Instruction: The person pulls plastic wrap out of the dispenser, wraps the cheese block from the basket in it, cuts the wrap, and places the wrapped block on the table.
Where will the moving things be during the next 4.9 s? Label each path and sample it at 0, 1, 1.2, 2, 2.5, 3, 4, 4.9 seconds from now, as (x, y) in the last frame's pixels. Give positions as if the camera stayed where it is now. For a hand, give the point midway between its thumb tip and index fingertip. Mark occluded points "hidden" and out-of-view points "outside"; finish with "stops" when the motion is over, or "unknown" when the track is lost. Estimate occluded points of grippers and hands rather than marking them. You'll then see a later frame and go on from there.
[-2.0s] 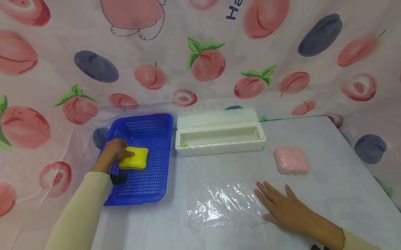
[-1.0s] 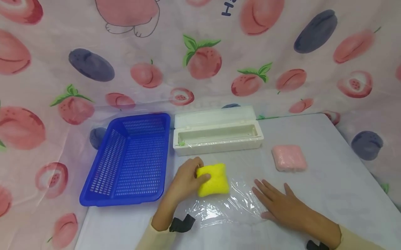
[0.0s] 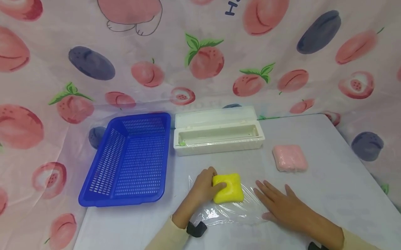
yellow cheese block: (228, 188) (227, 186) (227, 186) (227, 186) (227, 186) (227, 186) (225, 159) (222, 156)
clear plastic wrap sheet: (226, 193) (225, 188) (225, 186) (226, 177) (225, 177) (225, 177) (225, 159) (222, 156)
left hand: (222, 181) (207, 230) (206, 228) (198, 184) (212, 190) (222, 197) (219, 155) (208, 151)
right hand: (258, 204) (261, 216) (260, 209) (257, 188) (250, 183) (241, 199) (231, 152) (233, 149)

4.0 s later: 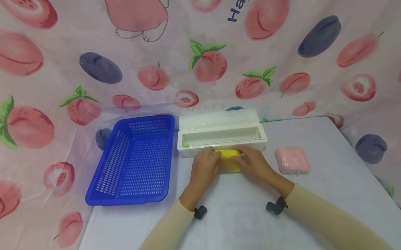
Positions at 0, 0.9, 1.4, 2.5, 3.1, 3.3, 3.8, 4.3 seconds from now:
left hand: (222, 156) (211, 152) (185, 146) (187, 147) stops
right hand: (233, 154) (236, 151) (198, 139) (191, 145) (192, 145) (192, 144) (201, 141) (220, 140)

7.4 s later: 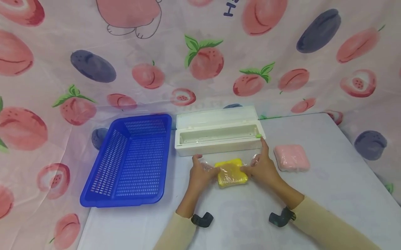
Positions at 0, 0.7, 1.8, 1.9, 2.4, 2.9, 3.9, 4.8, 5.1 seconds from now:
yellow cheese block: (231, 173) (231, 180) (228, 182) (228, 182) (228, 185) (229, 184) hidden (226, 180) (226, 180)
clear plastic wrap sheet: (231, 171) (231, 180) (227, 184) (227, 184) (228, 181) (228, 181) hidden (228, 187) (228, 188)
left hand: (211, 161) (224, 181) (227, 207) (227, 207) (225, 188) (226, 192) unknown
right hand: (252, 152) (246, 164) (239, 207) (238, 205) (233, 189) (236, 193) (256, 178) (241, 206) (236, 200)

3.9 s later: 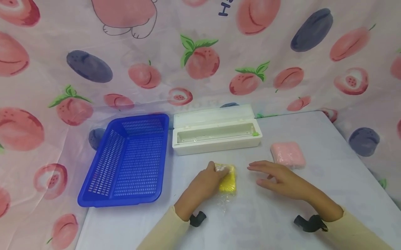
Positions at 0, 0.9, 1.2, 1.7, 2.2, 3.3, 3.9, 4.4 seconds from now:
yellow cheese block: hidden (223, 178) (223, 178) (223, 177) (224, 178) (223, 177) (232, 187) (254, 162)
clear plastic wrap sheet: hidden (225, 185) (225, 185) (225, 181) (224, 178) (223, 177) (232, 187) (254, 162)
right hand: (253, 175) (238, 204) (233, 197) (232, 198) (230, 180) (232, 180) (233, 175) (258, 163)

